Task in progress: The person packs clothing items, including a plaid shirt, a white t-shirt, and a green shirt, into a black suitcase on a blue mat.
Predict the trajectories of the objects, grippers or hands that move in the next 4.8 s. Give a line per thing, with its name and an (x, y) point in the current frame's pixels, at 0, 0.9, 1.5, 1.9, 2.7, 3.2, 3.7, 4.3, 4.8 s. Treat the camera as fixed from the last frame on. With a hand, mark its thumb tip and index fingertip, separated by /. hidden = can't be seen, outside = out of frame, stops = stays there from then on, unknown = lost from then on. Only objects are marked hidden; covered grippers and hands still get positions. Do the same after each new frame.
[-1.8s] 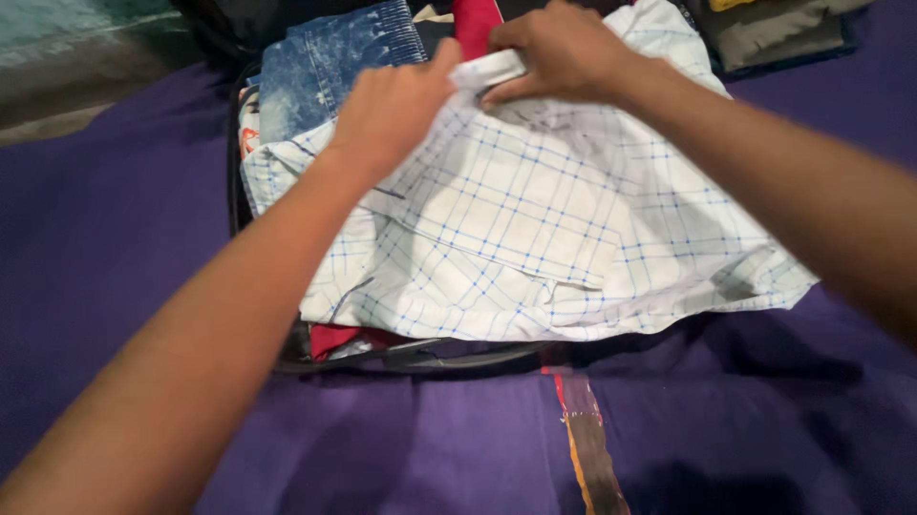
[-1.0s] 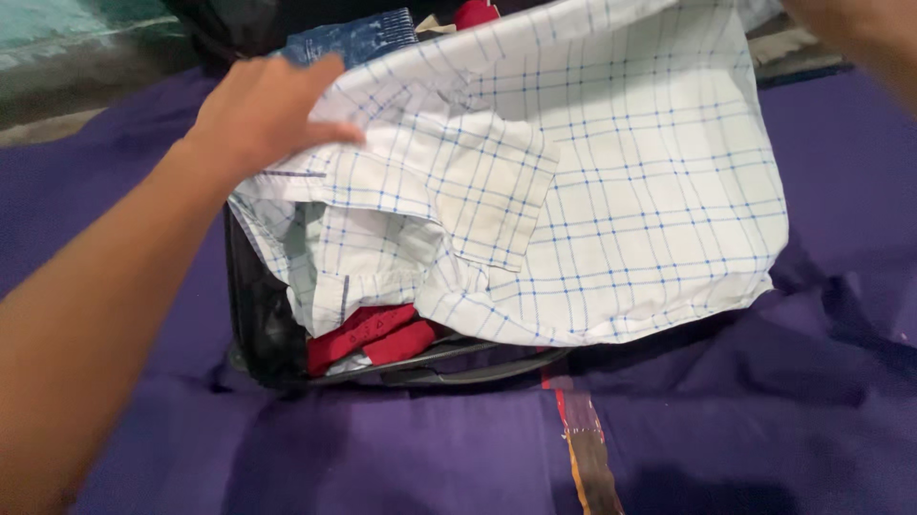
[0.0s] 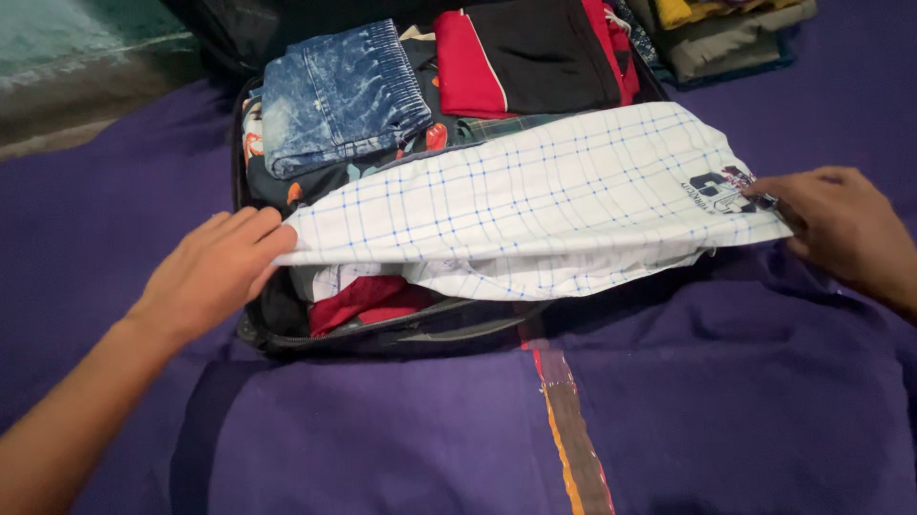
white shirt with blue checks: (530, 203) (506, 224) (494, 220) (505, 225) (481, 238) (472, 224) (414, 189) (446, 168) (450, 171)
left hand: (274, 268)/(284, 248) (534, 205)/(526, 149) (425, 226)/(374, 169) (399, 226)/(363, 191) (320, 277)/(317, 253) (288, 229)/(294, 214) (208, 212)/(211, 187) (332, 235)/(348, 164) (311, 233)/(342, 163)
right hand: (780, 235)/(748, 193) (542, 190)/(554, 139) (638, 153)/(676, 105) (703, 134)/(688, 150) (556, 187)/(561, 144) (615, 122)/(626, 103) (511, 62)/(514, 37) (496, 219)/(486, 171) (459, 231)/(454, 204)

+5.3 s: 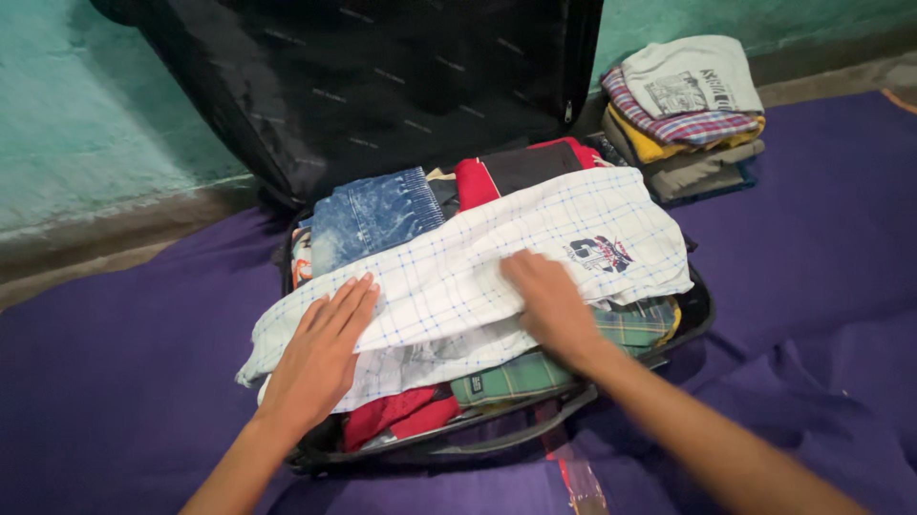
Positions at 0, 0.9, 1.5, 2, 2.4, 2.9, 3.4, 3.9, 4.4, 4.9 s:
white shirt with blue checks: (466, 286) (463, 310) (459, 304) (471, 301) (471, 302) (494, 297) (526, 263) (563, 264) (523, 270) (515, 276)
left hand: (352, 350)/(372, 288) (422, 337)/(426, 308) (509, 292)/(491, 249) (464, 248)/(459, 226) (508, 237)/(484, 222) (582, 223)/(575, 228) (646, 134)/(645, 139) (681, 108)/(690, 107) (675, 230)/(664, 190) (604, 216)/(606, 191)
right hand: (525, 302)/(504, 269) (613, 267)/(597, 252) (560, 266)/(565, 231) (599, 253)/(615, 225) (621, 253)/(642, 220) (638, 249)/(644, 230) (677, 215)/(651, 204) (644, 229)/(599, 222) (636, 222)/(598, 210) (656, 219)/(625, 205)

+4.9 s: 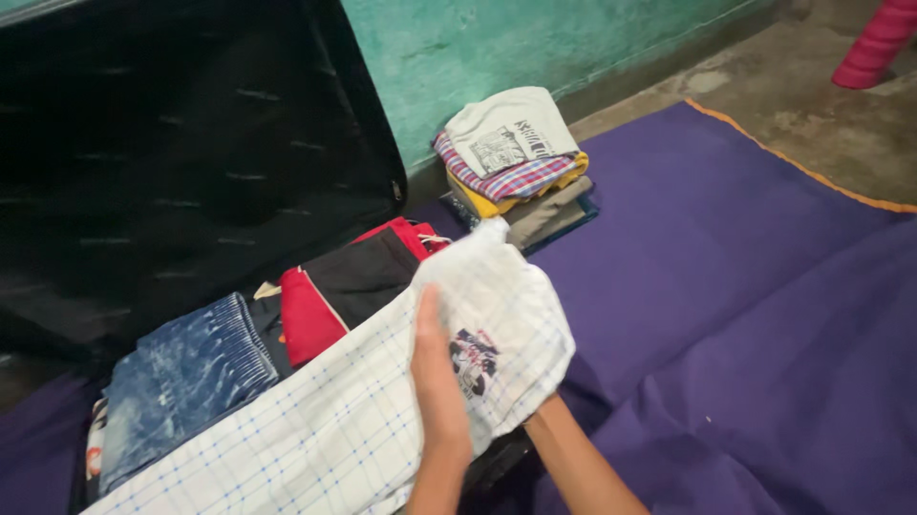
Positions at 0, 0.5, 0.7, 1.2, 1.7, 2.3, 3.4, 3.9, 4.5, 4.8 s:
white shirt with blue checks: (358, 415) (294, 473) (275, 476) (307, 475) (296, 481) outside (317, 464) (347, 441) (320, 467) (345, 468)
left hand: (427, 331)/(433, 293) (248, 473)/(289, 419) (210, 478)/(269, 424) outside outside outside outside/(211, 501) (285, 497)/(293, 490) (313, 462)/(265, 410) (324, 467)/(283, 417)
right hand: (503, 299)/(475, 285) (294, 487)/(289, 425) (272, 489)/(277, 422) outside/(255, 449) outside/(257, 454) outside/(199, 485) (378, 388)/(358, 394) (387, 347)/(384, 354) (319, 410)/(312, 360) (354, 417)/(362, 365)

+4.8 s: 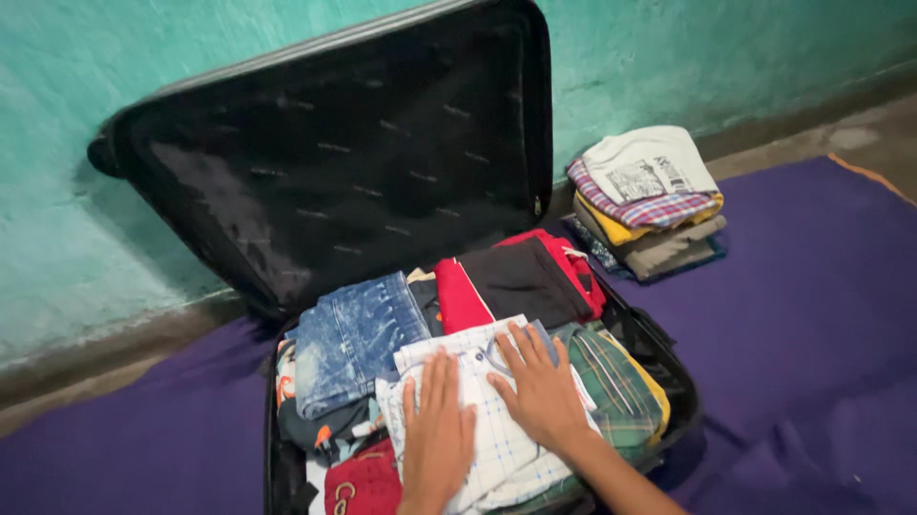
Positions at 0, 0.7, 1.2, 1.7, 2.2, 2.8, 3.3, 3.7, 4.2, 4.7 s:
white shirt with blue checks: (484, 415) (485, 417) (485, 416) (489, 405) (497, 450) (492, 441) (490, 453) (488, 439) (491, 434) (506, 370)
left hand: (468, 410)/(443, 360) (415, 401)/(420, 384) (418, 407)/(420, 388) (413, 409)/(417, 387) (380, 490)/(441, 470) (482, 425)/(449, 378) (459, 438)/(418, 396) (407, 454)/(407, 442) (384, 433)/(413, 439) (435, 376)/(437, 342)
right hand: (493, 376)/(503, 334) (522, 354)/(533, 337) (520, 364)/(540, 338) (534, 364)/(530, 350) (601, 426)/(555, 427) (486, 402)/(488, 355) (504, 399)/(511, 353) (552, 407)/(573, 364) (560, 401)/(577, 370) (491, 456)/(473, 453)

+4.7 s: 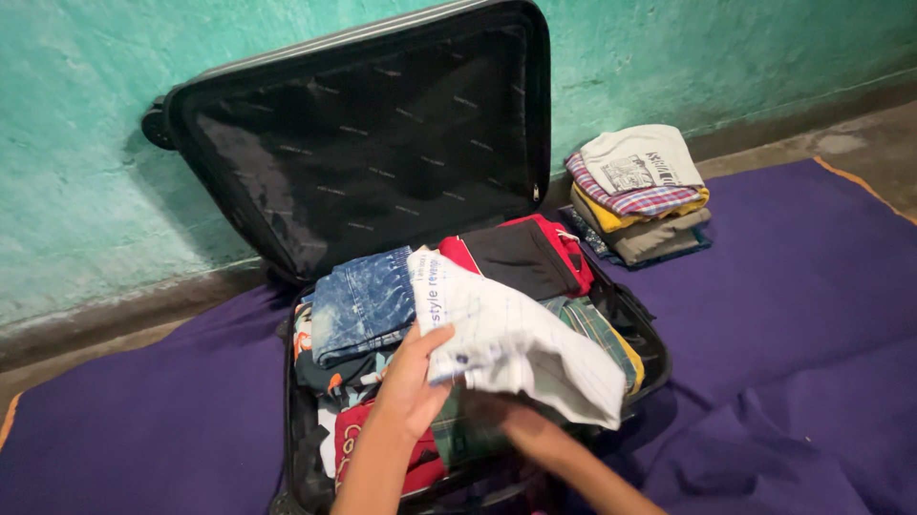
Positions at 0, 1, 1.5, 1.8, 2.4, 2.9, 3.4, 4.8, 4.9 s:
white shirt with blue checks: (509, 336) (529, 368) (668, 288) (715, 273) (656, 158) (661, 156) (641, 157) stops
left hand: (445, 337)/(448, 309) (472, 376)/(475, 356) (591, 281)/(609, 271) (644, 262)/(661, 253) (613, 181)/(607, 167) (612, 166)/(599, 129) (653, 156)/(643, 142) (656, 197)/(640, 167) (644, 215)/(634, 172)
right hand: (492, 413)/(475, 413) (588, 342)/(569, 341) (766, 262)/(713, 270) (805, 272)/(761, 245) (730, 139)/(692, 130) (749, 127)/(745, 121) (657, 155)/(657, 138) (664, 197)/(661, 173) (662, 202)/(659, 174)

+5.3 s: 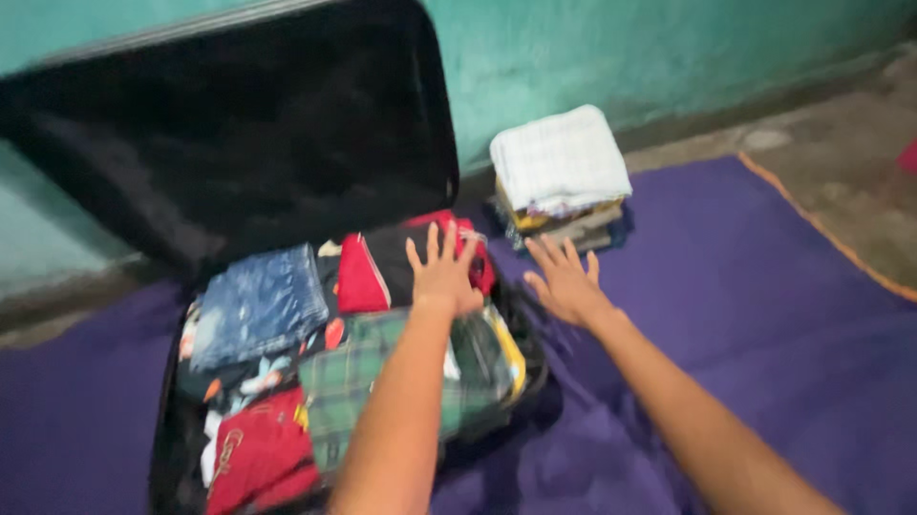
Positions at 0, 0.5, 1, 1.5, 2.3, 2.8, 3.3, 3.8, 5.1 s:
green plaid shirt: (380, 372) (380, 372) (380, 372) (380, 372) (427, 379) (434, 369) (426, 400) (406, 369) (365, 357)
left hand: (476, 298)/(473, 236) (400, 377)/(392, 305) (360, 414)/(349, 343) (368, 429)/(343, 365) (338, 428)/(313, 420) (363, 390)/(373, 377) (299, 453)/(308, 424) (406, 354)/(365, 333) (140, 381)/(177, 365)
right hand: (528, 279)/(530, 241) (445, 358)/(446, 315) (403, 388)/(403, 344) (374, 416)/(374, 371) (395, 402)/(404, 361) (363, 481)/(362, 475) (448, 379)/(416, 364) (438, 373)/(417, 356) (514, 291)/(502, 302)

